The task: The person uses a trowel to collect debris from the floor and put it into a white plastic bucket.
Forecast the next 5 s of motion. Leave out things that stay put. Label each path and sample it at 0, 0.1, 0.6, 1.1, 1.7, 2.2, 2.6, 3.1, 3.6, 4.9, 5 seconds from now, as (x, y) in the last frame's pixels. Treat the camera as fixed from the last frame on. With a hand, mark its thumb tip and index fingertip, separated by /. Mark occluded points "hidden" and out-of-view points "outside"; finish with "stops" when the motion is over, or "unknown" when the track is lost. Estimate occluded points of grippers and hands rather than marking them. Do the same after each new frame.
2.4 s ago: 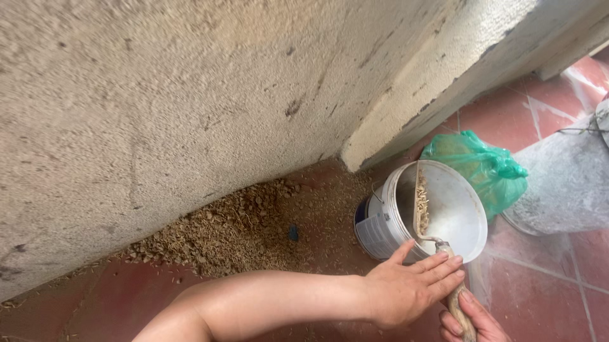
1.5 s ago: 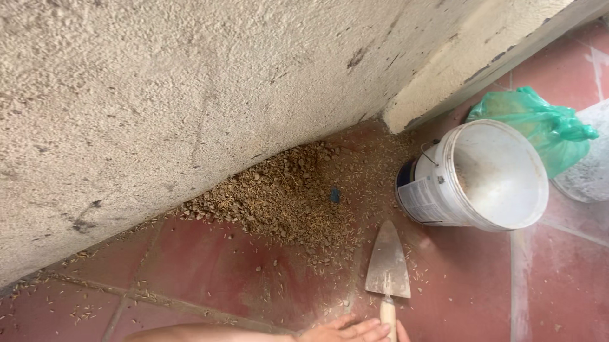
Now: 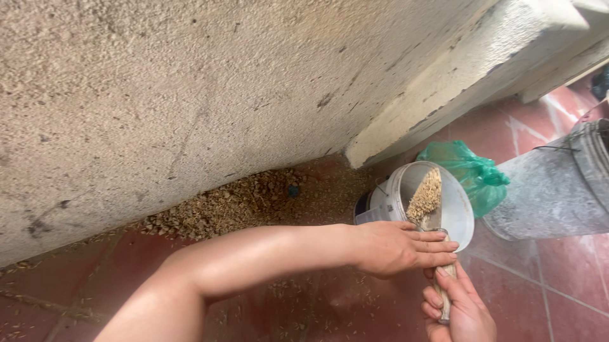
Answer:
metal trowel with wooden handle: (428, 220) (437, 222) (430, 214) (361, 241) (293, 247) (305, 237) (361, 205) (444, 219) (429, 217) (301, 218) (299, 221)
small blue bottle cap: (294, 191) (294, 191) (294, 191) (294, 191) (294, 191) (294, 191) (294, 191) (294, 191) (294, 191) (294, 191) (287, 179)
left hand: (409, 265)/(455, 257) (417, 262)/(456, 255) (385, 259)/(431, 236) (322, 314)/(354, 281) (255, 292)/(290, 267) (280, 288)/(312, 266) (343, 259)/(378, 240) (425, 257)/(460, 245) (388, 251)/(434, 234) (280, 271)/(306, 237) (288, 274)/(308, 239)
right hand: (439, 271)/(442, 245) (442, 271)/(447, 246) (423, 260)/(443, 232) (343, 306)/(360, 277) (281, 297)/(299, 272) (301, 293)/(317, 265) (363, 269)/(376, 239) (444, 263)/(450, 239) (421, 255)/(442, 230) (303, 265)/(311, 240) (303, 266)/(311, 243)

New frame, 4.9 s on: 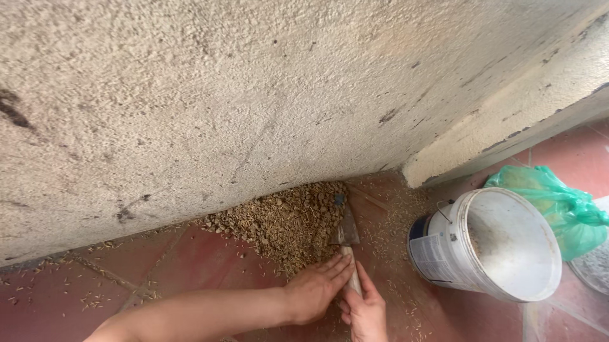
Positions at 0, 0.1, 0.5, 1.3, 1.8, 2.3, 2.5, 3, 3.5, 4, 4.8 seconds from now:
metal trowel with wooden handle: (346, 239) (345, 242) (353, 242) (513, 263) (494, 264) (412, 287) (352, 303) (319, 271) (328, 262) (410, 235) (490, 262)
small blue bottle cap: (339, 199) (341, 202) (354, 198) (540, 235) hidden hidden hidden hidden hidden hidden hidden
left hand: (321, 292)/(351, 262) (330, 297)/(353, 264) (346, 303)/(370, 271) (506, 325)/(549, 312) (441, 309)/(493, 290) outside/(403, 336) outside/(342, 341) (281, 320)/(314, 293) (300, 311)/(333, 292) (372, 278)/(423, 272) (441, 284)/(493, 277)
right hand: (345, 289)/(355, 264) (345, 290)/(354, 267) (361, 300)/(369, 272) (529, 334)/(538, 303) (484, 313)/(509, 287) outside/(407, 314) (323, 338)/(345, 312) (281, 315)/(314, 285) (308, 319)/(336, 288) (397, 304)/(426, 266) (472, 300)/(498, 279)

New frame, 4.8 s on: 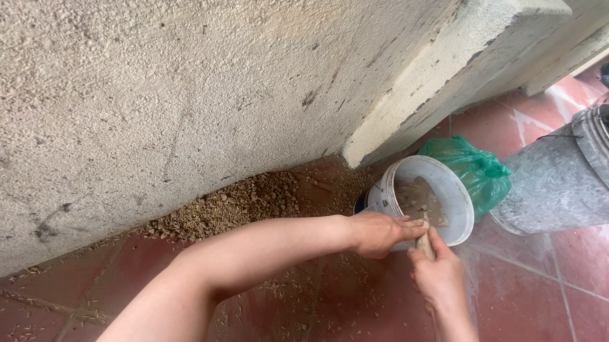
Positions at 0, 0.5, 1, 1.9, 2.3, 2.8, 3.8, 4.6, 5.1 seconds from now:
metal trowel with wooden handle: (422, 215) (426, 214) (426, 210) (269, 300) (277, 260) (291, 244) (419, 215) (337, 234) (194, 298)
left hand: (384, 242)/(425, 227) (373, 245)/(418, 225) (377, 247)/(420, 225) outside/(298, 311) (282, 319)/(295, 274) (293, 310)/(311, 269) (413, 261)/(445, 245) (341, 331)/(351, 284) (232, 338)/(222, 293)
right hand: (411, 251)/(430, 228) (406, 250)/(426, 223) (402, 250)/(430, 225) (316, 318)/(310, 304) (315, 284)/(315, 262) (332, 283)/(330, 261) (450, 264)/(443, 264) (379, 281)/(374, 260) (242, 309)/(236, 290)

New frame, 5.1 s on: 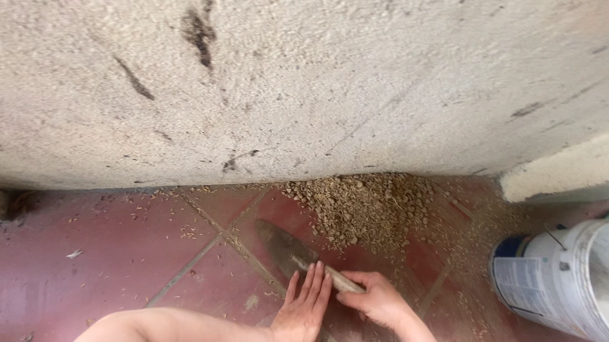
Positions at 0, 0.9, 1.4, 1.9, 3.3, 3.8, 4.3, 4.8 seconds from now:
metal trowel with wooden handle: (303, 264) (371, 240) (407, 246) (566, 257) (444, 291) (391, 249) (406, 252) (420, 248)
left hand: (323, 317)/(327, 273) (364, 331)/(392, 266) (392, 330)/(430, 272) (508, 340)/outside outside/(451, 311) (353, 277)/(395, 257) (372, 292)/(417, 273) (385, 287)/(432, 269)
right hand: (342, 297)/(338, 275) (399, 300)/(409, 275) (431, 308)/(443, 285) outside/(596, 320) (413, 341)/(438, 327) (360, 279)/(387, 267) (384, 302)/(406, 278) (400, 302)/(419, 276)

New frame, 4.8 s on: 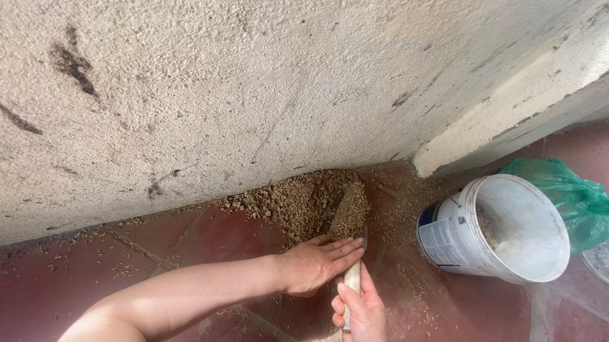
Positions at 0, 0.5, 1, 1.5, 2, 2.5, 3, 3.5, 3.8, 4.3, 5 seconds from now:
metal trowel with wooden handle: (352, 232) (350, 234) (427, 210) (516, 242) (528, 245) (407, 252) (320, 266) (328, 238) (338, 238) (394, 218) (516, 246)
left hand: (325, 275)/(361, 249) (327, 275)/(360, 251) (406, 257)/(452, 232) (500, 289)/(543, 261) (466, 293)/(521, 258) (374, 300)/(405, 270) (289, 307)/(315, 277) (301, 279)/(329, 247) (317, 282)/(342, 255) (368, 260)/(407, 239) (485, 272)/(534, 257)
right hand: (341, 286)/(356, 258) (341, 288)/(354, 260) (424, 276)/(435, 241) (520, 286)/(519, 265) (503, 287)/(530, 261) (386, 308)/(406, 275) (299, 285)/(305, 273) (323, 285)/(336, 261) (336, 300)/(348, 266) (396, 286)/(408, 250) (537, 286)/(529, 267)

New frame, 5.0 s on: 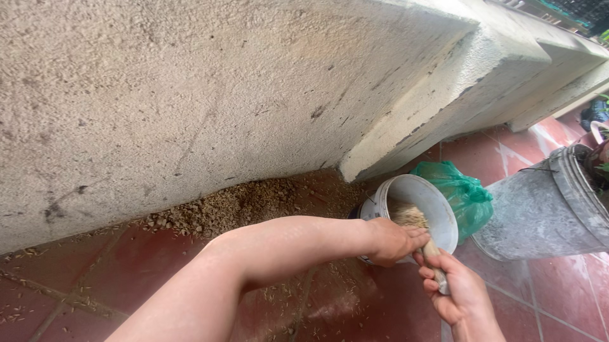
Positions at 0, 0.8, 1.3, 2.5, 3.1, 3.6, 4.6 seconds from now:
metal trowel with wooden handle: (416, 228) (417, 224) (312, 251) (322, 218) (426, 229) (428, 228) (255, 270)
left hand: (395, 254)/(428, 235) (367, 271)/(403, 244) (283, 288)/(308, 260) (305, 264)/(339, 239) (416, 266)/(447, 252) (393, 261)/(423, 240) (259, 319)/(276, 278)
right hand: (432, 258)/(426, 244) (384, 277)/(417, 251) (291, 289)/(310, 271) (330, 276)/(335, 248) (440, 275)/(437, 254) (416, 271)/(437, 249) (299, 301)/(288, 287)

